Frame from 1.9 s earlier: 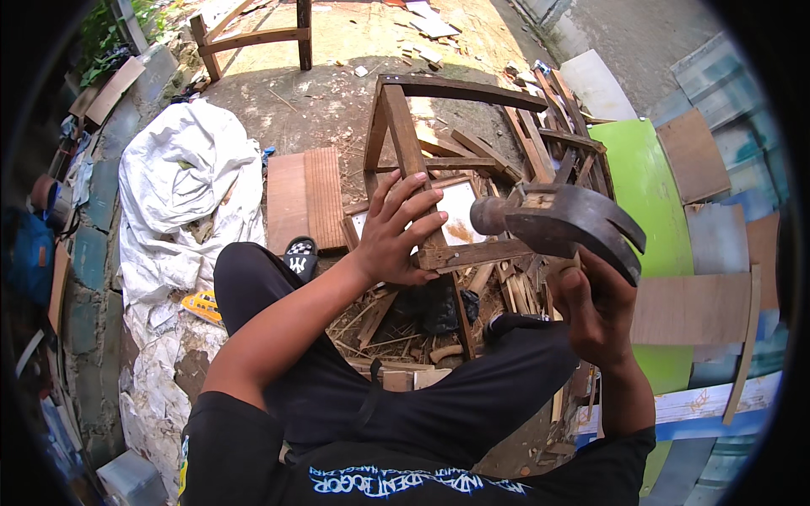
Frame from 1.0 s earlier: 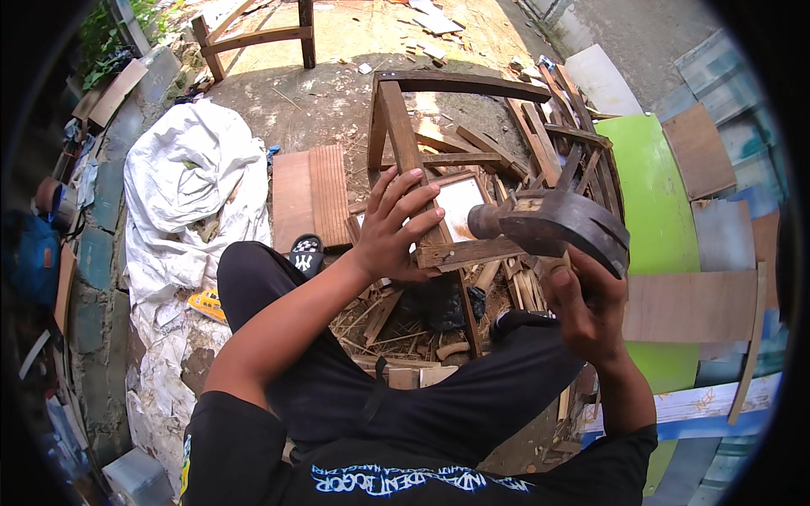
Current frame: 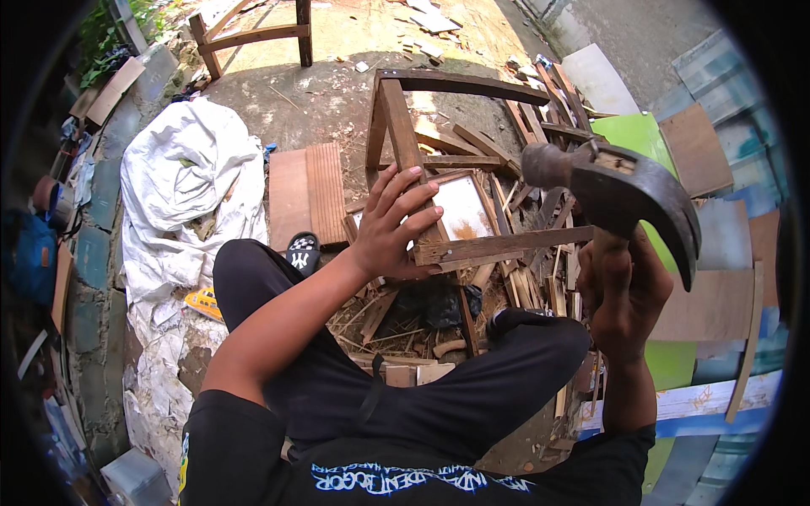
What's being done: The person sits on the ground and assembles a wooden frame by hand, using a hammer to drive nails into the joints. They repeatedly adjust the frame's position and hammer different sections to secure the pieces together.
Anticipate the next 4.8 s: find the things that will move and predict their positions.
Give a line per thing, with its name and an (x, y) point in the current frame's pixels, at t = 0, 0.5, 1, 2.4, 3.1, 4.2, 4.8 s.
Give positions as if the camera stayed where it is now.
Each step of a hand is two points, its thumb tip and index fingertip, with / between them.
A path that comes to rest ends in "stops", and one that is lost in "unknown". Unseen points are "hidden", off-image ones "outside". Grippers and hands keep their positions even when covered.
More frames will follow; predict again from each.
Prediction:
claw hammer with wooden handle: (613, 202) (655, 217) (677, 219) (541, 298) (540, 260) stops
dark wooden frame: (456, 162) (456, 162) (459, 165) (464, 174) (466, 180) stops
left hand: (444, 266)/(443, 208) (445, 266)/(444, 211) (446, 261)/(444, 209) (430, 263)/(438, 219) (415, 264)/(408, 215) (450, 262)/(399, 220) (448, 262)/(401, 208)
right hand: (612, 247)/(598, 222) (649, 260)/(615, 236) (643, 256)/(616, 246) (575, 273)/(559, 277) (563, 244)/(540, 232) (566, 243)/(549, 234) (562, 242)/(547, 236)

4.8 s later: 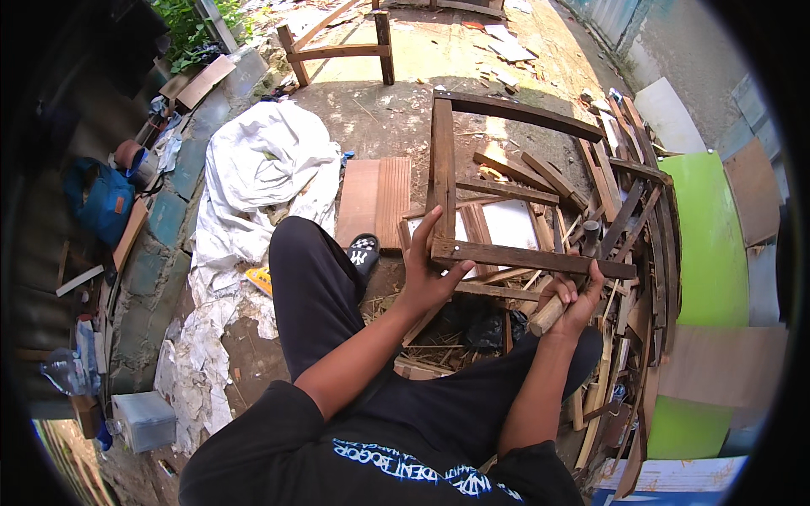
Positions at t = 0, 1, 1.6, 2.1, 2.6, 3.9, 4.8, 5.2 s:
claw hammer with wooden handle: (572, 281) (570, 282) (564, 285) (569, 291) (608, 348) (546, 261) stops
left hand: (474, 264)/(434, 207) (420, 234)/(457, 208) (439, 233)/(453, 220) (438, 233)/(455, 221) (429, 236)/(447, 223) (439, 232)/(454, 222) stops
right hand: (596, 263)/(581, 255) (593, 266)/(575, 256) (588, 267)/(573, 259) (595, 270)/(572, 260) (639, 341)/(622, 327) (522, 270)/(538, 251) stops

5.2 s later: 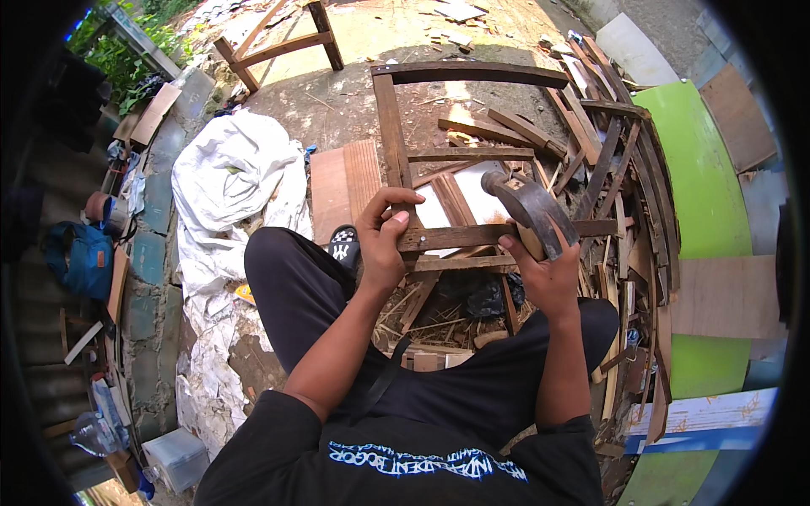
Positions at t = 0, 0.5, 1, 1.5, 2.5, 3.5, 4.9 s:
claw hammer with wooden handle: (529, 219) (529, 221) (541, 216) (505, 296) (489, 290) (475, 292) (503, 267)
left hand: (402, 218)/(418, 203) (403, 219)/(419, 204) (408, 221)/(422, 205) (416, 225)/(432, 209) (422, 219)/(438, 210) (405, 218)/(425, 211) (409, 229)/(429, 219)
right hand: (502, 239)/(517, 218) (502, 239)/(517, 219) (520, 233)/(526, 221) (525, 301)/(487, 282) (501, 297)/(464, 295) (489, 296)/(453, 304) (499, 297)/(487, 287)

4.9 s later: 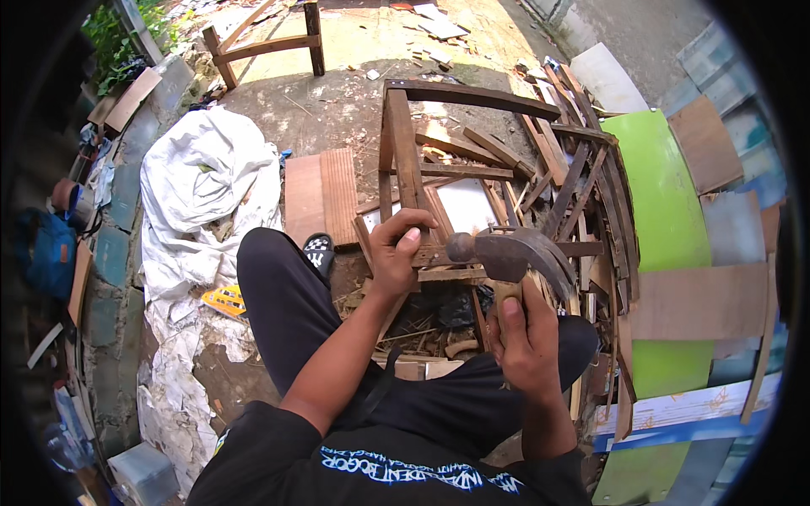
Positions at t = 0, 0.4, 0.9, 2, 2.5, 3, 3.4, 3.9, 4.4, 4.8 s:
claw hammer with wooden handle: (509, 268) (539, 246) (557, 241) (593, 235) (586, 234) (580, 238) (525, 265) (516, 263) (520, 271) (537, 281)
dark wooden frame: (464, 172) (452, 164) (448, 164) (450, 163) (454, 164) (456, 167) (458, 168) (465, 172) stops
left hand: (414, 233)/(429, 224) (422, 226)/(437, 218) (422, 228)/(438, 221) (423, 229)/(439, 222) (425, 232)/(440, 225) (428, 235)/(442, 229) (427, 237)/(441, 229) (416, 220)/(430, 214) (406, 229)/(421, 217) (373, 227)/(421, 222)
right hand: (508, 295)/(492, 287) (541, 281)/(524, 264) (564, 275)/(542, 264) (592, 280)/(575, 254) (586, 276)/(568, 253) (577, 282)/(565, 261) (522, 293)/(519, 267) (511, 284)/(504, 276) (515, 289)/(507, 274) (519, 283)/(514, 283)

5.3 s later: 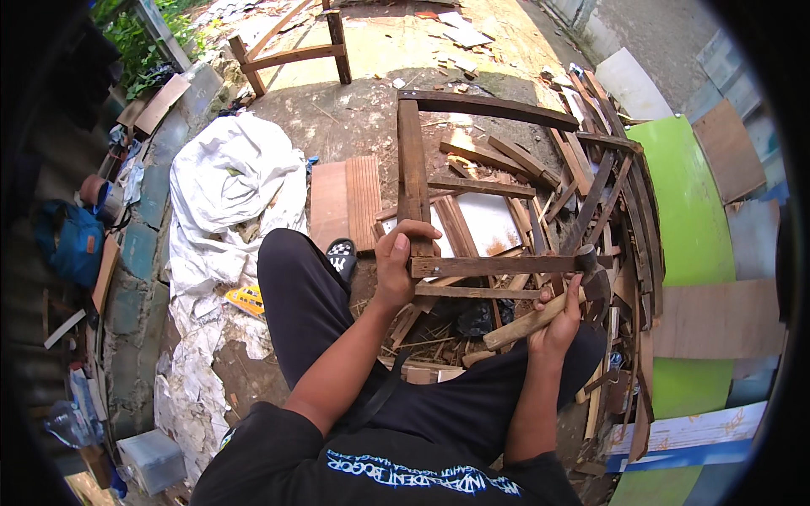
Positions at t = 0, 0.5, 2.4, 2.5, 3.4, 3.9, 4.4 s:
claw hammer with wooden handle: (566, 301) (567, 298) (564, 300) (566, 298) (555, 319) (524, 297) (533, 288)
left hand: (397, 234)/(436, 236) (396, 241)/(435, 238) (441, 179)/(425, 178) (442, 177)/(426, 177) (446, 176)/(423, 167) (449, 178)/(430, 170) (409, 205)/(450, 209)
right hand: (582, 276)/(567, 267) (580, 269)/(572, 261) (580, 270)/(574, 268) (578, 267)/(571, 267) (537, 313)/(535, 326) (494, 285)/(501, 268) (503, 281)/(514, 267)

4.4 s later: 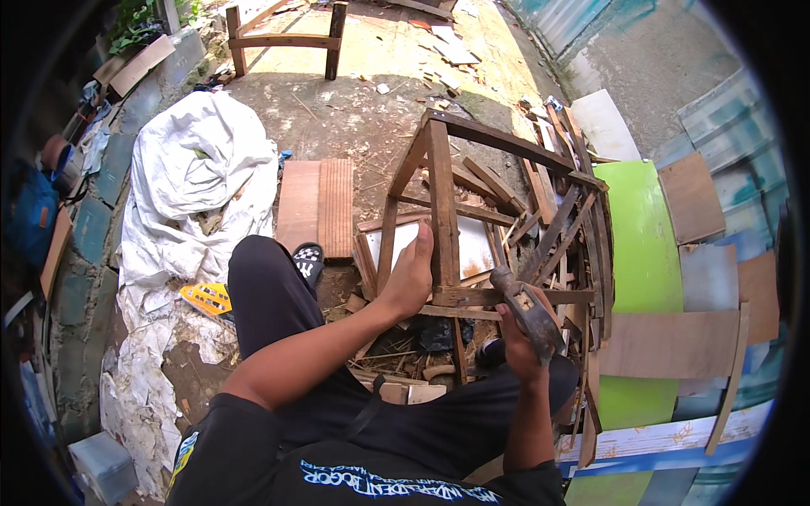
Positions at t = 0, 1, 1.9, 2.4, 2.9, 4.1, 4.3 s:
claw hammer with wooden handle: (525, 316) (524, 316) (523, 316) (524, 316) (531, 322) (509, 299) (499, 301)
dark wooden frame: (475, 213) (472, 212) (471, 211) (471, 211) (474, 211) (482, 213) (490, 221)
left hand: (421, 227)/(450, 233) (440, 257)/(433, 287) (438, 252)/(432, 294) (446, 249)/(444, 292) (445, 259)/(443, 285) (413, 254)/(429, 248) (410, 283)/(391, 239)
right hand: (497, 308)/(509, 297) (497, 305)/(508, 295) (497, 305)/(507, 295) (496, 306)/(507, 296) (500, 334)/(512, 317) (478, 311)/(479, 298) (485, 300)/(501, 280)

